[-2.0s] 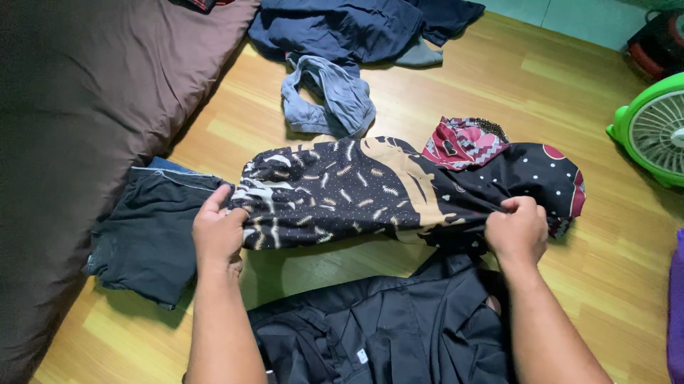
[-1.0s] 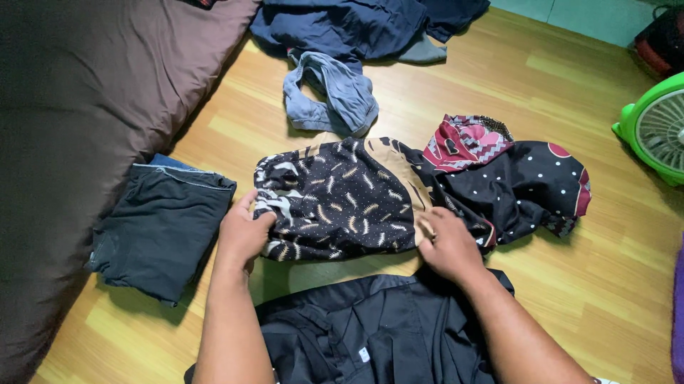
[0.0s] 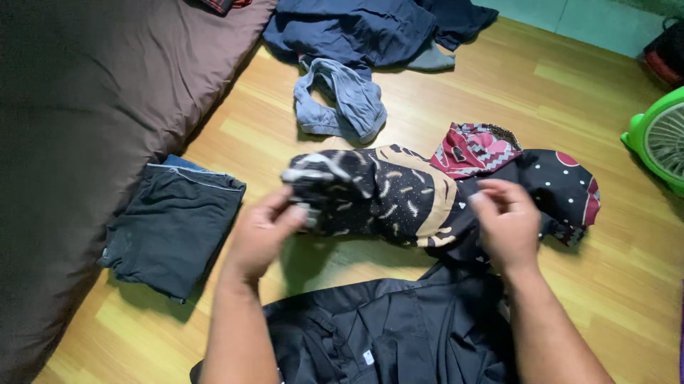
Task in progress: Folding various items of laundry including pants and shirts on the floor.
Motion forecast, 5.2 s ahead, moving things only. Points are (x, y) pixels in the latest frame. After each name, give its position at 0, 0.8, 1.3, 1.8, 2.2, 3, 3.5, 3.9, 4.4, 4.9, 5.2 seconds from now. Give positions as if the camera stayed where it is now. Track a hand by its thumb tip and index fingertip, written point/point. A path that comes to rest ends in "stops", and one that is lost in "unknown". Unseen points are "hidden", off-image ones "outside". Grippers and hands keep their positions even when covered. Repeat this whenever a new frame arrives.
black patterned batik pants: (440, 201) (430, 191) (429, 198) (413, 205) (375, 217) (371, 240) (366, 241) (358, 238) (328, 193) (337, 211) (352, 228)
left hand: (302, 214)/(304, 188) (344, 228)/(334, 221) (371, 238)/(375, 225) (245, 187)/(252, 184) (143, 204)/(150, 198) (192, 208)/(201, 203) (175, 197)/(187, 198) (145, 196)/(156, 197) (54, 215)/(73, 211) (90, 219)/(95, 217) (151, 257)/(148, 253)
right hand: (478, 197)/(483, 184) (445, 228)/(444, 220) (402, 252)/(397, 238) (568, 203)/(593, 208) (619, 190)/(621, 192) (430, 234)/(420, 201) (435, 152)/(441, 154) (445, 128)/(448, 133) (638, 76)/(633, 87) (618, 123)/(617, 123) (579, 200)/(584, 203)

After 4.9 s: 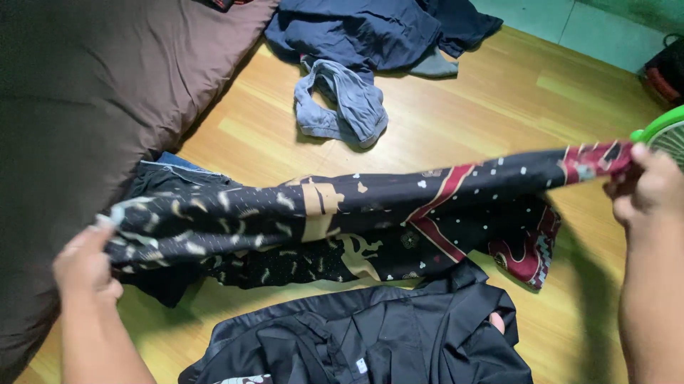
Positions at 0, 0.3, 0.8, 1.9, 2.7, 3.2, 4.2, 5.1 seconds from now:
black patterned batik pants: (342, 222) (355, 237) (367, 234) (362, 232) (376, 242) (368, 242) (365, 224) (364, 226)
left hand: (90, 219)/(95, 217) (151, 258)/(147, 253) (172, 249)/(168, 250) (104, 224)/(107, 214) (189, 267)/(184, 271) (193, 217)/(200, 217) (196, 203)/(201, 186) (190, 199)/(193, 181)
right hand: (636, 145)/(634, 144) (589, 219)/(594, 222) (581, 201)/(583, 209) (626, 203)/(622, 202) (475, 204)/(482, 182) (348, 209)/(356, 208) (387, 190)/(388, 187) (394, 209)/(390, 185)

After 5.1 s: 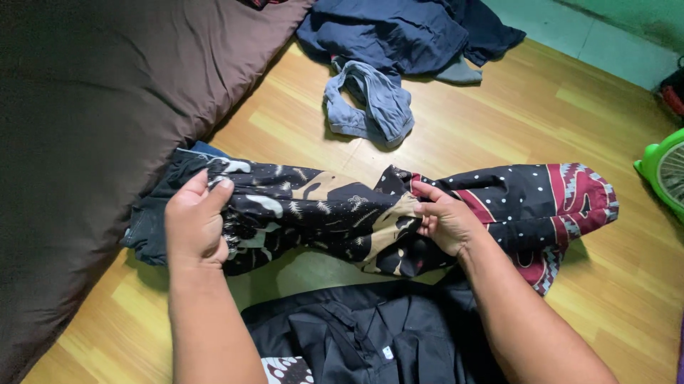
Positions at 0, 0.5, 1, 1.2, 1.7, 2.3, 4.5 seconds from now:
black patterned batik pants: (390, 219) (400, 215) (410, 213) (404, 222) (442, 210) (454, 203) (624, 113)
left hand: (229, 180)/(232, 164) (248, 178)/(252, 164) (280, 181)/(279, 158) (297, 175)/(320, 161) (340, 205)/(337, 178) (309, 195)/(307, 185) unknown
right hand: (416, 205)/(411, 183) (434, 191)/(438, 179) (441, 187)/(447, 177) (396, 196)/(405, 185) (373, 206)/(376, 196) (419, 198)/(419, 188) unknown

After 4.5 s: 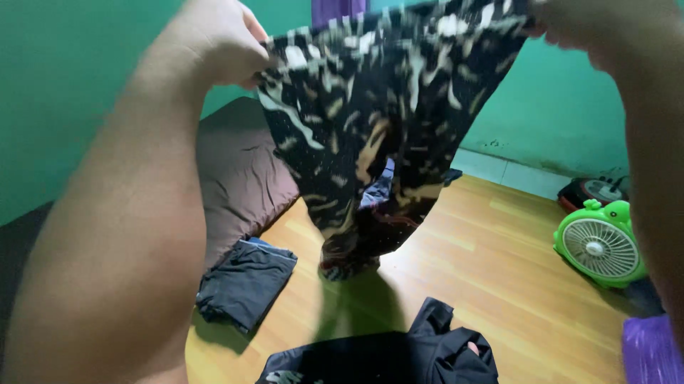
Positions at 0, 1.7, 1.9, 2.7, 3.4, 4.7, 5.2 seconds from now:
black patterned batik pants: (374, 155) (353, 161) (365, 75) (384, 250) (391, 253) (391, 248) (398, 268)
left hand: (260, 71)/(265, 60) (250, 43)/(245, 51) outside (308, 216)/(315, 207) (324, 211)/(323, 199) (310, 217)/(308, 211) (302, 218)/(308, 213)
right hand: (568, 19)/(570, 9) (492, 41)/(489, 47) unknown

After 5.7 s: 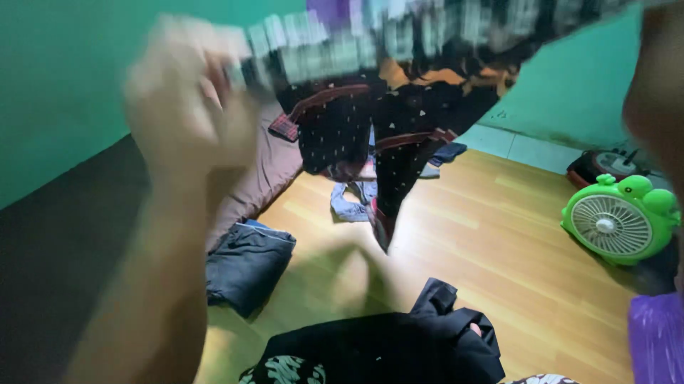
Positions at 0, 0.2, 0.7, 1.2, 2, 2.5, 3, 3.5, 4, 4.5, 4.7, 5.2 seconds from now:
black patterned batik pants: (390, 91) (387, 172) (379, 264) (380, 263) (372, 239) (381, 264) (377, 276) (381, 249) (407, 241) (409, 241) (407, 225) (403, 203)
left hand: (243, 71)/(230, 68) (302, 248)/(305, 233) (340, 321)/(345, 314) (349, 323)/(355, 315) (362, 256)/(373, 246) (342, 284)/(346, 274) (323, 310)/(325, 299) (315, 248)/(321, 238) (339, 220)/(336, 209) (363, 197)/(360, 185) (367, 165)/(360, 155) (384, 130)/(378, 117)

